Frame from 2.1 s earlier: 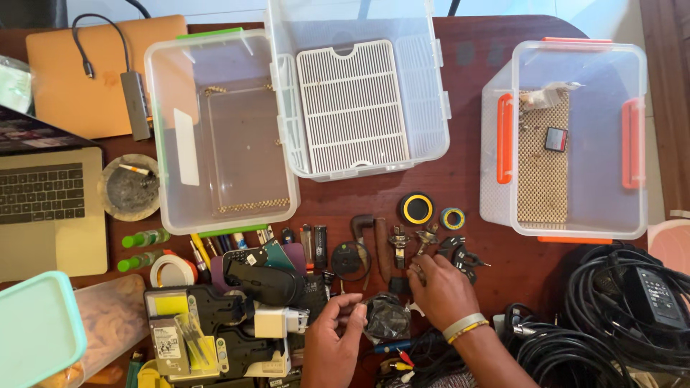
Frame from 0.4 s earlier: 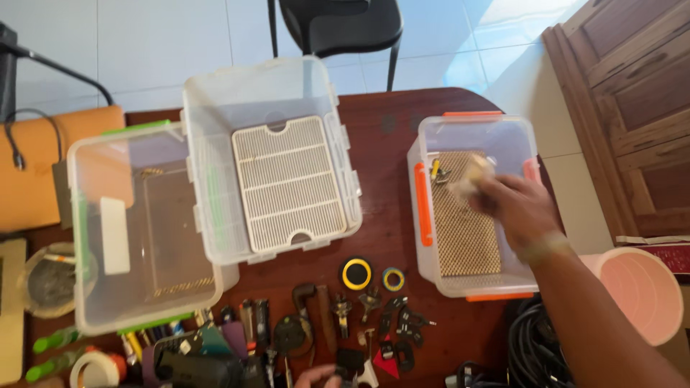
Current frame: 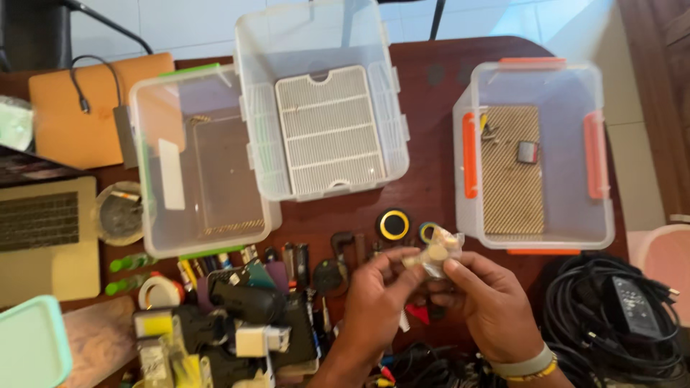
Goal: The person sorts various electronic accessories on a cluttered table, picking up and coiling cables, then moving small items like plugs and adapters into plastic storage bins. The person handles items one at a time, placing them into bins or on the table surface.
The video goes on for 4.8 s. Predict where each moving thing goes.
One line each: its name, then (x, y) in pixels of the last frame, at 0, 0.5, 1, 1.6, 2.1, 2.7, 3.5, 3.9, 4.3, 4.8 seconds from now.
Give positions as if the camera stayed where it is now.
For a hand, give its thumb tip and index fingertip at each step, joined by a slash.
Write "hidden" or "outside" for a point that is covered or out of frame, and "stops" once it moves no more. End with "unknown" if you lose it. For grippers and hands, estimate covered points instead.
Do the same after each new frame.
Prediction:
small clear bag of round beige parts: (430, 260) (359, 268) (381, 309) (419, 319) stops
small clear bag of tiny hardware: (447, 241) (443, 280) (416, 317) (466, 305) (470, 287) stops
square dark memory card: (527, 152) (527, 152) (527, 152) (527, 152) (527, 152) (496, 217) (454, 303) stops
small metal fitting: (491, 134) (491, 134) (491, 134) (491, 134) (491, 134) (491, 134) (491, 134) (491, 134) (486, 119) (497, 115)
left hand: (417, 264)/(421, 252) (355, 270)/(356, 264) (369, 306)/(370, 300) (398, 325)/(398, 317) (389, 301)/(386, 298) (388, 273)/(389, 270) (366, 300)/(368, 296) (370, 295)/(371, 290) (373, 296)/(368, 295) (361, 305)/(359, 303)
right hand: (456, 264)/(439, 259) (453, 291)/(455, 285) (417, 319)/(432, 322) (468, 306)/(471, 301) (517, 212)/(526, 215) (511, 154)/(517, 149) (457, 306)/(464, 302) (503, 201)/(509, 203) (483, 129)/(486, 120) (498, 121)/(504, 113)

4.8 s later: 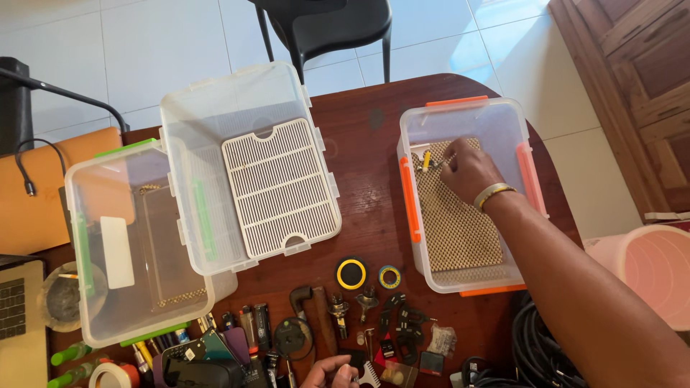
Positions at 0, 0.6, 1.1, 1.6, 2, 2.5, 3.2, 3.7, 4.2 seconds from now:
small metal fitting: (445, 162) (447, 166) (398, 343) (396, 339) hidden hidden hidden hidden hidden
thin metal rod: hidden hidden hidden hidden hidden hidden hidden (413, 339) (376, 339)
left hand: (343, 364)/(342, 360) (341, 373)/(344, 371) (320, 367)/(326, 359) (312, 376)/(319, 370) (324, 378)/(330, 373) (338, 353)/(341, 348) (387, 291)/(390, 283) (327, 351)/(333, 345) (320, 372)/(326, 365)
right hand: (447, 167)/(452, 158) (447, 169)/(451, 169) (398, 347)/(405, 342) (399, 343)/(407, 343) (427, 340)/(435, 334) (439, 289)/(448, 286) (418, 202)/(429, 206) (413, 373)/(423, 357) (381, 363)/(388, 354)

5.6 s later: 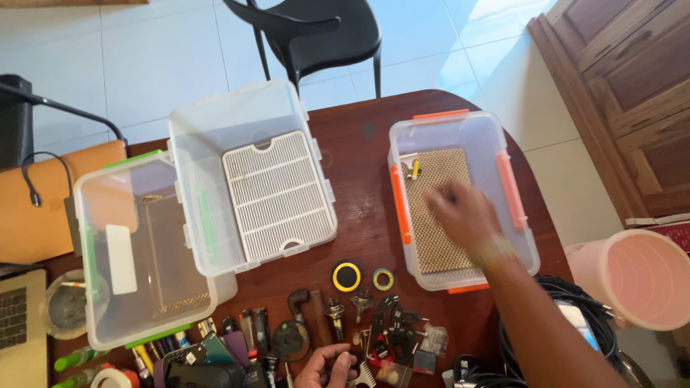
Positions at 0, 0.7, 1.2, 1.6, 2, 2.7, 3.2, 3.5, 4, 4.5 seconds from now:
small yellow cylinder: (415, 169) (409, 162) (465, 270) (426, 313) (444, 302) (428, 305) stops
small white plastic piece: (409, 158) (409, 158) (409, 158) (409, 158) (409, 158) (409, 158) (412, 138) (432, 151) (459, 248) (491, 359)
left hand: (343, 352)/(342, 351) (339, 357)/(337, 356) (340, 360)/(344, 356) (336, 371)/(340, 366) (332, 378)/(337, 370) (344, 362)/(343, 355) (339, 348)/(341, 346) (324, 365)/(328, 363) outside/(303, 387) (254, 312)/(214, 266)
right hand: (428, 194)/(435, 202) (407, 169)/(422, 167) (454, 286)/(460, 285) (426, 322)/(430, 313) (440, 308)/(445, 298) (429, 298)/(436, 288) (407, 142)/(417, 132) (436, 155)/(441, 146) (438, 340)/(436, 322) (494, 266)/(523, 258)

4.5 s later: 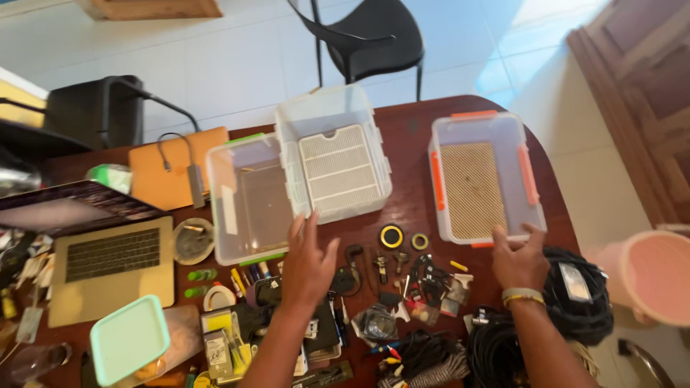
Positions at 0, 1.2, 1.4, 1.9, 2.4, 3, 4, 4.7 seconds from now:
left hand: (336, 240)/(313, 210) (373, 326)/(333, 279) outside/(302, 337) outside outside outside outside outside
right hand: (496, 231)/(519, 228) (435, 325)/(449, 280) outside/(418, 352) outside outside outside outside outside

